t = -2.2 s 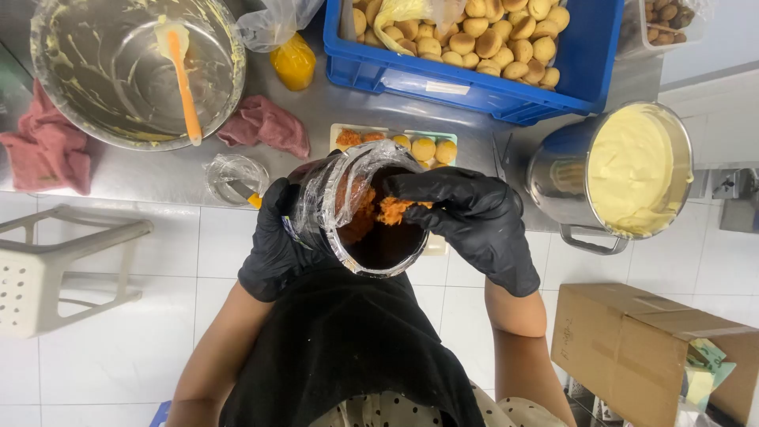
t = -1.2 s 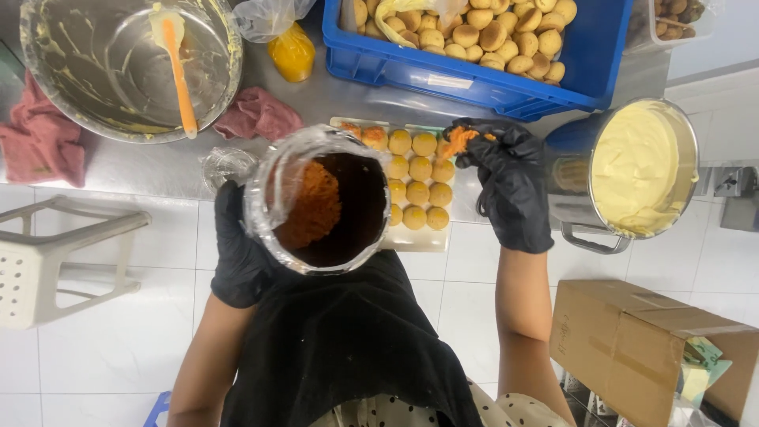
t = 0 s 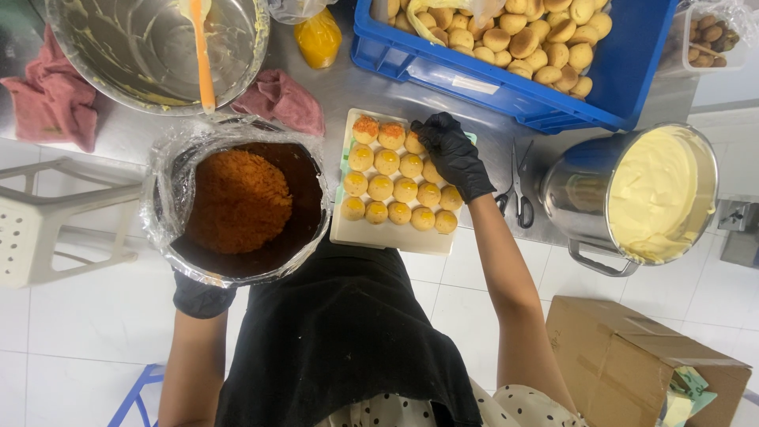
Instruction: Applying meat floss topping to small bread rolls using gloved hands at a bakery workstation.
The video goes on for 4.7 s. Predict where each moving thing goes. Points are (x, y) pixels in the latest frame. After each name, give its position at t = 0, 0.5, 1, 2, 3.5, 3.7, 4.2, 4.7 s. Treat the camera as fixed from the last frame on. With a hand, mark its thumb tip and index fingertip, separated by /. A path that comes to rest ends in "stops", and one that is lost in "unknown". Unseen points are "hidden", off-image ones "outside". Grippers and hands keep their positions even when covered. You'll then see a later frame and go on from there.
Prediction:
plastic-wrapped can of meat floss: (240, 200) (241, 204) (240, 208) (227, 216) (189, 225) stops
left hand: (201, 213)/(193, 187) (193, 212)/(189, 184) (209, 205)/(207, 173) (201, 231)/(162, 201) (200, 236)/(207, 214) (196, 237)/(205, 214) stops
right hand: (424, 141)/(415, 127) (422, 144)/(411, 123) (415, 140)/(412, 133) (420, 151)/(416, 126) (421, 141)/(417, 102) (420, 144)/(419, 102) (419, 145)/(424, 108) (415, 135)/(419, 126)

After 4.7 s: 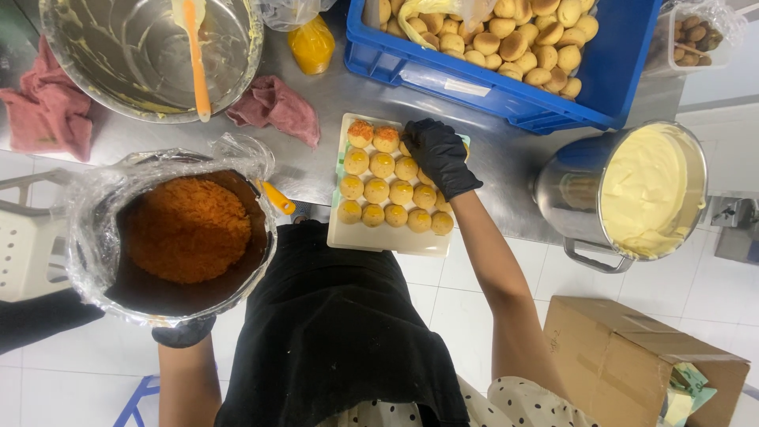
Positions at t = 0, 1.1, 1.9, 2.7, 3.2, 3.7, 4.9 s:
plastic-wrapped can of meat floss: (178, 236) (181, 234) (187, 234) (190, 237) (201, 232) (327, 225) (408, 255)
left hand: (182, 252)/(198, 227) (181, 246)/(204, 222) (169, 252)/(198, 226) (164, 256)/(198, 230) (180, 231)/(219, 204) (250, 191)/(308, 149) (363, 245)/(381, 203)
right hand: (404, 140)/(409, 131) (424, 133)/(423, 113) (405, 131)/(399, 107) (390, 134)/(388, 106) (370, 131)/(364, 108) (415, 234)/(415, 220) (438, 253)/(426, 244)

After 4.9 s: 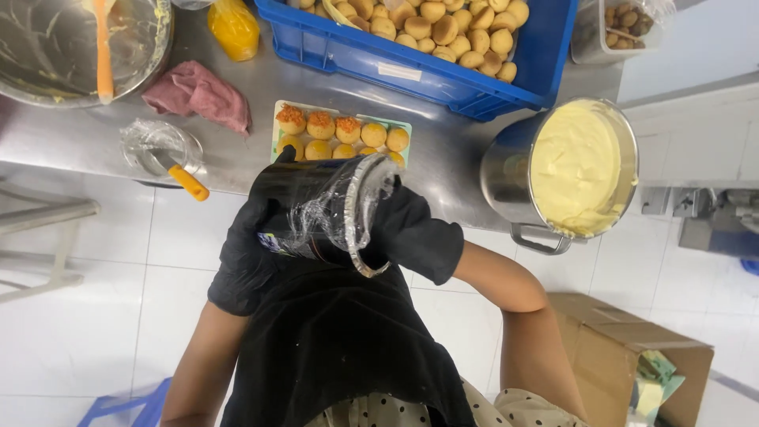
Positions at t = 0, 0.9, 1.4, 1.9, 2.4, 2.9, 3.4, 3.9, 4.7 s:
plastic-wrapped can of meat floss: (323, 211) (205, 208) (176, 224) (182, 223) (180, 224) (182, 228) (173, 229) stops
left hand: (264, 203)/(289, 162) (89, 232)/(133, 188) (52, 256)/(102, 209) (63, 252)/(111, 209) (55, 252)/(110, 203) (61, 255)/(111, 208) (49, 262)/(114, 205) (43, 260)/(111, 200) (51, 254)/(117, 202)
right hand: (361, 209)/(351, 203) (357, 131)/(357, 121) (355, 130)/(346, 123) (358, 123)/(351, 115) (353, 128)/(348, 116) (350, 128)/(344, 117) (355, 141)/(339, 115) (359, 130)/(340, 106) (352, 121)/(337, 95)

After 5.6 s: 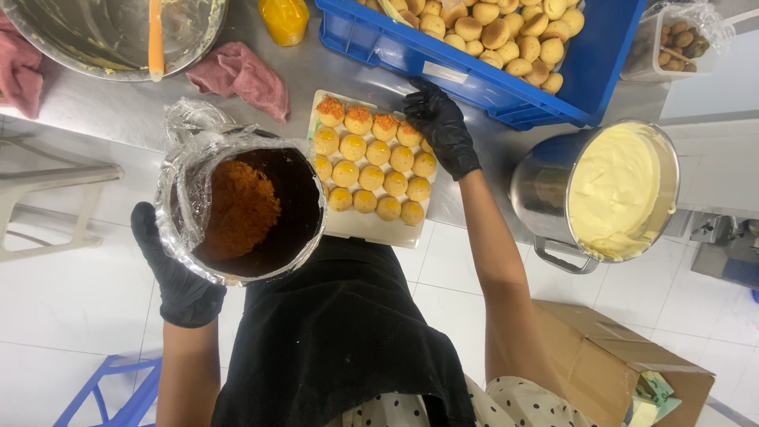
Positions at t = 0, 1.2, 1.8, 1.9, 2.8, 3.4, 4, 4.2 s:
plastic-wrapped can of meat floss: (243, 204) (345, 214) (349, 210) (351, 210) (356, 208) (355, 213) (361, 212) (361, 209)
pinch of orange meat floss: hidden hidden hidden hidden hidden (380, 224) (404, 225) (413, 215)
left hand: (133, 210)/(193, 165) (275, 192)/(313, 150) (291, 191)/(318, 158) (287, 189)/(319, 159) (304, 193)/(328, 159) (285, 190)/(325, 166) (295, 188)/(335, 167) (293, 187)/(334, 167)
right hand: (412, 112)/(405, 86) (384, 241)/(368, 219) (382, 224)/(375, 196) (392, 228)/(383, 197) (379, 223)/(373, 200) (390, 232)/(382, 195) (414, 246)/(394, 216) (424, 228)/(415, 208)

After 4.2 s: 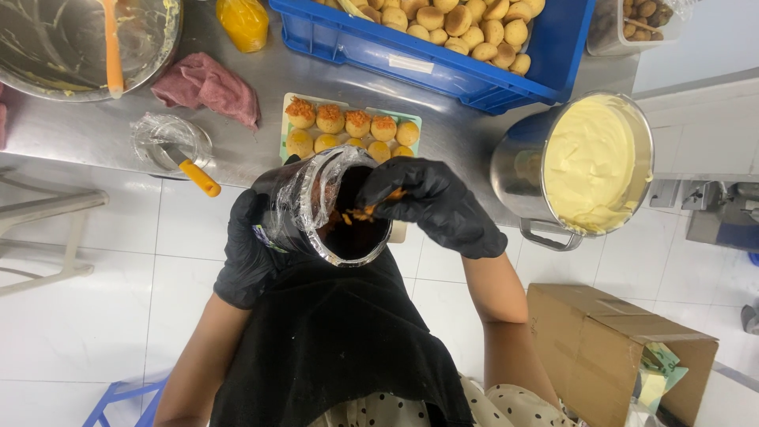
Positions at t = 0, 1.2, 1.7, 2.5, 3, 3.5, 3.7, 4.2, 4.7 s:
plastic-wrapped can of meat floss: (324, 206) (296, 206) (296, 204) (297, 207) (298, 209) (291, 217) (289, 213) (287, 211) (283, 212)
pinch of orange meat floss: (370, 208) (407, 127) (407, 128) (401, 125) (408, 128) stops
left hand: (248, 190)/(295, 166) (206, 192)/(254, 164) (205, 192)/(257, 164) (206, 196)/(255, 163) (207, 198)/(255, 169) (196, 209)/(248, 173) (194, 207)/(245, 172) (190, 203)/(246, 171) (184, 203)/(242, 170)
right hand: (381, 219)/(371, 200) (410, 136)/(410, 115) (418, 123)/(416, 107) (412, 118)/(414, 107) (429, 113)/(424, 98) (408, 110)/(402, 102) (411, 96)/(402, 98) (387, 127)/(382, 116) (383, 122)/(381, 113)

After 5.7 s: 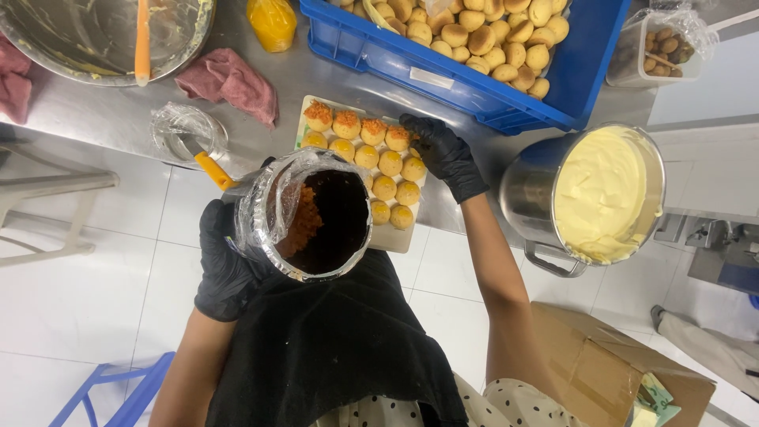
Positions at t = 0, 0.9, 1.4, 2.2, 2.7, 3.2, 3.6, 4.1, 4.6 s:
plastic-wrapped can of meat floss: (300, 213) (298, 214) (294, 215) (260, 233) (240, 246) (245, 251) (263, 240) (256, 229) (198, 232)
pinch of orange meat floss: hidden hidden hidden hidden hidden (248, 265) (273, 247) (311, 197) (314, 143)
left hand: (210, 201)/(262, 172) (202, 203)/(259, 170) (201, 206)/(253, 174) (151, 215)/(206, 165) (165, 243)/(214, 190) (148, 239)/(215, 206) (172, 228)/(229, 198) (167, 226)/(215, 200) (95, 248)/(146, 208)
right hand: (413, 145)/(401, 120) (420, 136)/(417, 121) (432, 137)/(433, 121) (348, 242)/(331, 222) (278, 282)/(252, 260) (287, 273)/(247, 244) (280, 262)/(266, 236) (322, 214)/(311, 187) (313, 150)/(310, 137)

